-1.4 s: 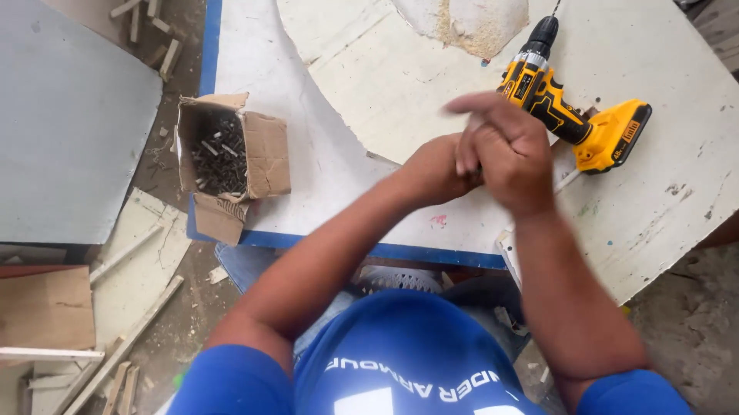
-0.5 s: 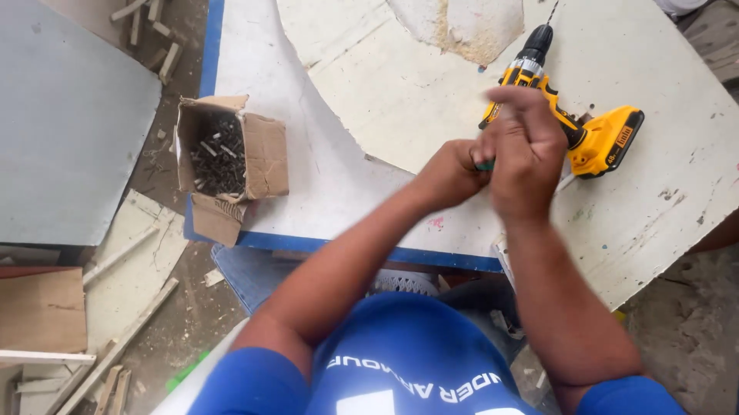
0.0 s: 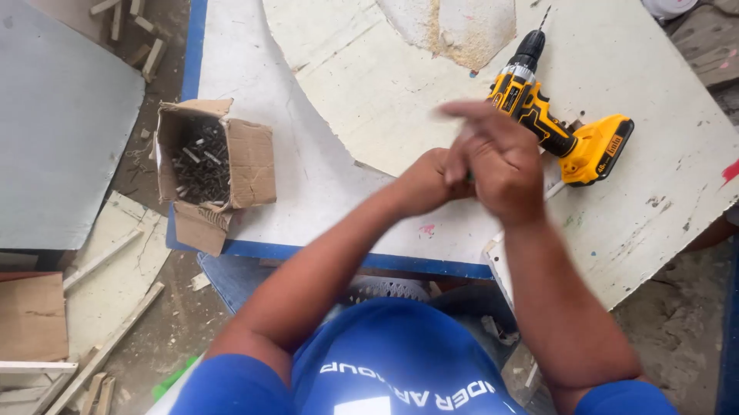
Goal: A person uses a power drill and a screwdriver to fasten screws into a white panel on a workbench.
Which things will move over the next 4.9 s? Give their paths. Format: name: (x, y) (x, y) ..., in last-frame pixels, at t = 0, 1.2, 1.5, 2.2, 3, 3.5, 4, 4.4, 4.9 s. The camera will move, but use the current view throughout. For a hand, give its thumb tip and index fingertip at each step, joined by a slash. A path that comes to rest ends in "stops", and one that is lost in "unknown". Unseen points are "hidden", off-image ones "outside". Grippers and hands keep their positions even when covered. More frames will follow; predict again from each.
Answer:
green-handled screwdriver: (469, 178) (458, 169) hidden hidden hidden hidden (468, 172) (477, 162) (469, 178)
left hand: (479, 192)/(465, 189) (481, 200)/(466, 168) (491, 181)/(479, 169) (483, 182)/(460, 181) (484, 188)/(477, 194) (482, 184)/(465, 187) (490, 177)/(474, 175) (492, 185)/(478, 173) (481, 190)/(456, 170)
right hand: (465, 133)/(441, 115) (481, 101)/(460, 74) (451, 141)/(437, 128) (452, 138)/(432, 115) (445, 160)/(426, 134) (438, 170)/(438, 182) (489, 115)/(468, 108) (484, 94)/(463, 74) (489, 187)/(463, 159)

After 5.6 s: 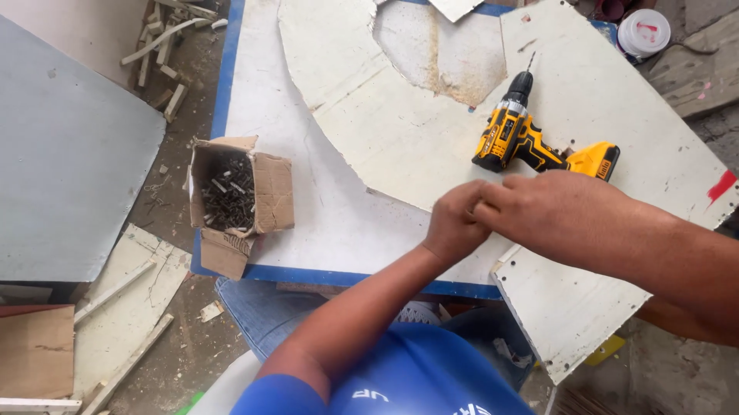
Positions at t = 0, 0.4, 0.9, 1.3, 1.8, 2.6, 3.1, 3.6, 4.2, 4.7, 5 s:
left hand: (490, 205)/(496, 205) (495, 201)/(483, 205) (476, 214)/(474, 221) (487, 205)/(468, 211) (482, 202)/(468, 204) (491, 211)/(487, 201) (482, 201)/(466, 207) (480, 216)/(483, 216) (482, 196)/(472, 197) (505, 225)/(497, 217) (502, 215)/(503, 204)
right hand: (529, 219)/(488, 215) (479, 214)/(488, 219) (512, 218)/(488, 214) (462, 208)/(476, 206) (449, 253)/(429, 243) (449, 198)/(423, 183) (458, 200)/(439, 192) (488, 143)/(473, 132) (458, 192)/(434, 182) (515, 166)/(502, 155) (469, 201)/(448, 194)

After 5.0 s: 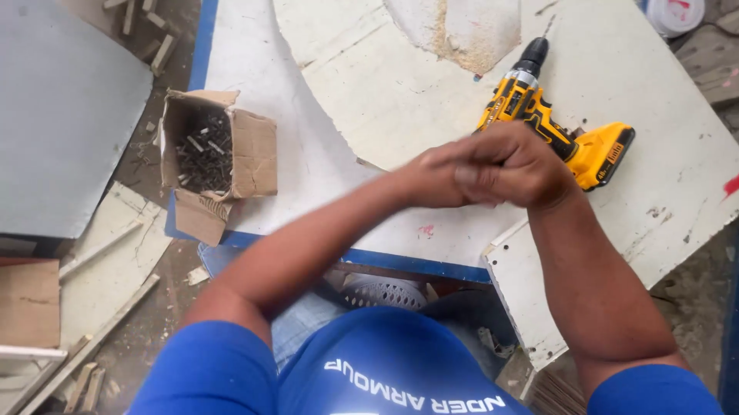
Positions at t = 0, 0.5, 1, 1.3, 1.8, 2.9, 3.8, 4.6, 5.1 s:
green-handled screwdriver: hidden hidden hidden (477, 154) hidden (475, 284) hidden hidden hidden
left hand: (497, 194)/(500, 182) (479, 207)/(488, 208) (500, 181)/(488, 182) (498, 188)/(487, 189) (494, 178)/(477, 172) (378, 169)/(380, 138) (353, 166)/(354, 134) (359, 164)/(356, 136) (360, 160)/(357, 135)
right hand: (461, 175)/(438, 166) (507, 139)/(492, 122) (465, 152)/(433, 137) (543, 115)/(526, 94) (460, 130)/(439, 124) (493, 169)/(481, 155) (444, 207)/(441, 184) (436, 199)/(432, 182) (435, 199)/(430, 182)

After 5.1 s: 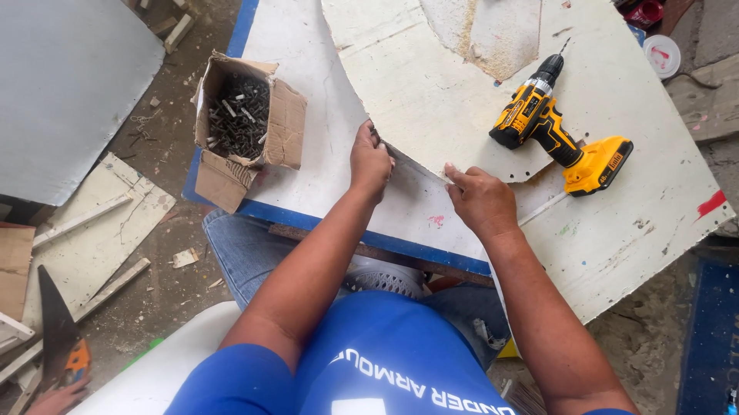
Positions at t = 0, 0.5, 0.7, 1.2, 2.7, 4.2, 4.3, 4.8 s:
green-handled screwdriver: hidden (520, 253) (451, 241) (408, 192) stops
yellow and black cordless drill: (550, 129) (550, 129) (550, 129) (550, 129) (536, 208) (498, 221) (513, 204) (500, 157)
left hand: (379, 147)/(377, 123) (389, 146)/(384, 125) (388, 133)/(382, 123) (387, 132)/(382, 127) (538, 265)/(552, 216) (382, 112)/(376, 97) (369, 127)/(355, 114) (381, 127)/(373, 131)
right hand: (450, 186)/(447, 170) (438, 197)/(433, 183) (383, 242)/(365, 226) (453, 182)/(453, 168) (489, 217)/(521, 185) (501, 210)/(499, 191) (486, 220)/(486, 194) (473, 178)/(465, 157)

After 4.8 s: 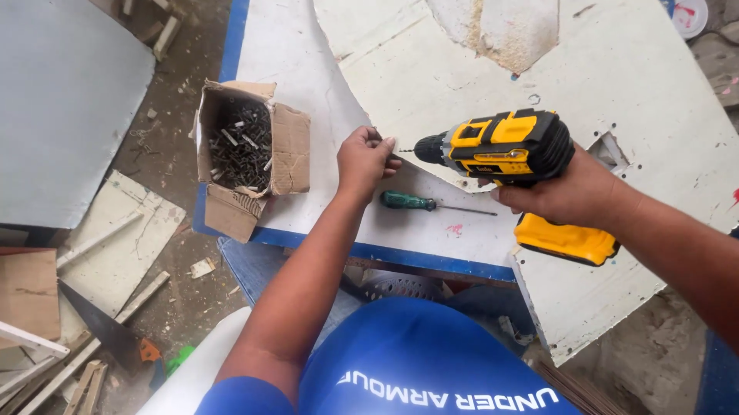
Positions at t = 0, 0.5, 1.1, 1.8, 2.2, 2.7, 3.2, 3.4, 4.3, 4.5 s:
yellow and black cordless drill: (522, 161) (521, 146) (521, 142) (516, 145) (519, 148) (489, 129) (496, 128) (495, 125) (497, 124) (502, 125)
right hand: (497, 196)/(486, 172) (501, 178)/(487, 157) (495, 173)/(472, 148) (496, 178)/(481, 156) (500, 179)/(489, 160) (483, 156)/(499, 155) (478, 154)/(485, 158) (472, 155)/(479, 157) (469, 155)/(468, 149) (473, 161)/(475, 141)

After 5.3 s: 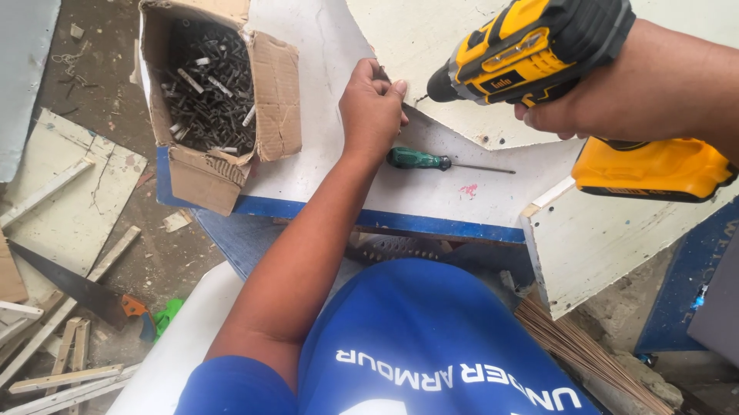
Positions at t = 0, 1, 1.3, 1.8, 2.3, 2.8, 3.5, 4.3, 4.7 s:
yellow and black cordless drill: (554, 74) (547, 80) (548, 79) (547, 82) (543, 82) (540, 81) stops
right hand: (522, 118)/(511, 108) (513, 120)/(493, 104) (515, 119)/(490, 102) (517, 123)/(499, 114) (514, 123)/(490, 108) (512, 121)/(488, 111) (514, 120)/(490, 104) (516, 119)/(494, 99) (521, 120)/(492, 108)

